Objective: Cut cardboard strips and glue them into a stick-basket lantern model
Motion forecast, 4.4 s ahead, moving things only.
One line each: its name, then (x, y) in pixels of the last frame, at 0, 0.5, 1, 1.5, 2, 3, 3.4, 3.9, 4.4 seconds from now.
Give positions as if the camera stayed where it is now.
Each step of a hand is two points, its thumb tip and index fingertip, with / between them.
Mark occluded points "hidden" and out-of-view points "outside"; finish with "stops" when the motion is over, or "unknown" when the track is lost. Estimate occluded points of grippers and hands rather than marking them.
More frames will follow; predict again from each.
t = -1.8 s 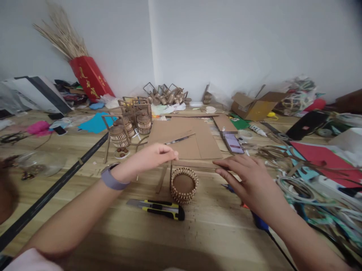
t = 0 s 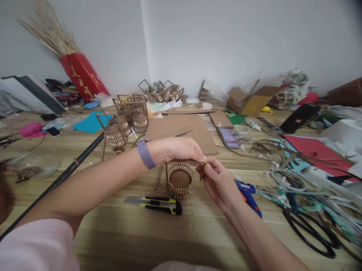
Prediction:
stick basket with long cardboard handle: (180, 191) (180, 192) (180, 191) (178, 192) (179, 193) (181, 194) (174, 175) (172, 177) (170, 173)
short cardboard strip: (158, 178) (158, 178) (158, 178) (152, 174) (147, 170) (203, 193) (205, 193) (198, 183) hidden
right hand: (204, 164)/(203, 162) (203, 163)/(200, 166) (205, 160)/(199, 162) (203, 162)/(202, 167) (204, 165)/(199, 166) (200, 186)/(195, 172) (201, 184)/(199, 165) (197, 190)/(195, 191) (196, 185)/(191, 181)

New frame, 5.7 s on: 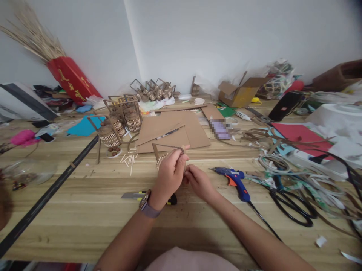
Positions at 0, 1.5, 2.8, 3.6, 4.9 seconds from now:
stick basket with long cardboard handle: (163, 163) (172, 182) stops
round stick basket tier without handle: (162, 159) (170, 169) (174, 177) (174, 177) (172, 169)
left hand: (184, 154)/(190, 159) (164, 177)/(160, 165) (186, 163)/(186, 167) (184, 164)/(184, 169) (165, 184)/(163, 165)
right hand: (186, 172)/(185, 178) (186, 171)/(186, 174) (184, 177)/(182, 165) (184, 174)/(184, 172) (186, 170)/(187, 171)

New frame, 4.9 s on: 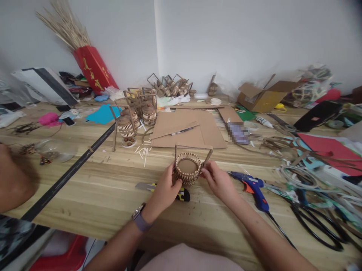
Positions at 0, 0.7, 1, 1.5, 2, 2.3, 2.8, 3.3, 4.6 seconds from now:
stick basket with long cardboard handle: (188, 179) (188, 178) (187, 177) (188, 171) (189, 170) (189, 170) (185, 166) (186, 164) (190, 163)
round stick basket tier without handle: (187, 166) (188, 166) (187, 165) (187, 160) (188, 160) (186, 159) (153, 161) stops
left hand: (179, 180)/(178, 160) (181, 179)/(178, 160) (188, 179)/(179, 157) (190, 173)/(179, 149) (188, 169)/(189, 161) (186, 166)/(188, 165) (154, 168)/(156, 168) (189, 179)/(189, 175) (190, 177)/(189, 179)
right hand: (203, 170)/(203, 170) (202, 169)/(204, 170) (201, 171)/(200, 166) (197, 171)/(199, 168) (197, 171)/(200, 170) (196, 171)/(199, 171) (196, 171)/(200, 170) (195, 170)/(199, 169) (193, 173)/(193, 177)

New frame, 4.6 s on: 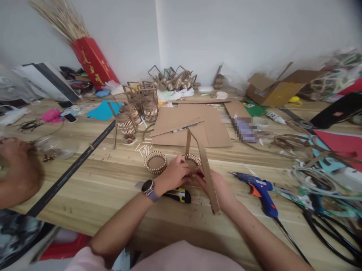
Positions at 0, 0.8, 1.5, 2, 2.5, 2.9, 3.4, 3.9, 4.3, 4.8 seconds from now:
short cardboard strip: hidden (201, 167) (208, 166) (213, 166) stops
blue hot glue gun: (260, 189) (260, 189) (258, 187) (247, 187) (234, 186) (228, 185) stops
left hand: (191, 177)/(190, 179) (186, 171)/(187, 175) (191, 173)/(190, 175) (193, 171)/(191, 176) (194, 164)/(191, 172) (195, 161)/(190, 169) stops
right hand: (195, 174)/(195, 178) (202, 169)/(204, 172) (257, 196)/(268, 205) unknown

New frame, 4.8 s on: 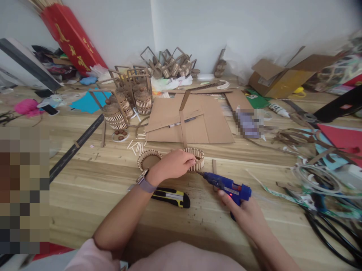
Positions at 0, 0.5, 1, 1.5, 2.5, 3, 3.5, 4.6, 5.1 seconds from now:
blue hot glue gun: (230, 189) (225, 194) (228, 187) (228, 187) (225, 193) (224, 190) (225, 191) (224, 195) (227, 190)
right hand: (218, 189)/(214, 187) (216, 195)/(221, 199) (217, 187)/(216, 189) (216, 188)/(215, 187) (214, 192)/(216, 197) (213, 188)/(212, 191) (214, 189)/(215, 196) (214, 193)/(217, 202) (215, 187)/(216, 190)

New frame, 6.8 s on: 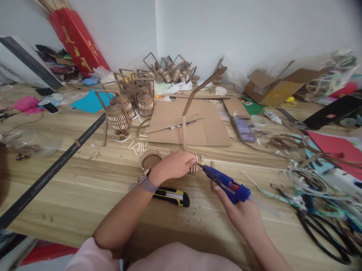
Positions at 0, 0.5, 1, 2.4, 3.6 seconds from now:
blue hot glue gun: (227, 185) (247, 185) (250, 178) (254, 183) (254, 183)
left hand: (195, 160)/(189, 169) (193, 158)/(189, 167) (188, 166)/(192, 174) (204, 177)/(198, 180) (197, 180)/(192, 176)
right hand: (217, 187)/(217, 185) (233, 186)/(231, 189) (253, 181)/(257, 187) (211, 176)/(207, 175) (205, 167)/(202, 169)

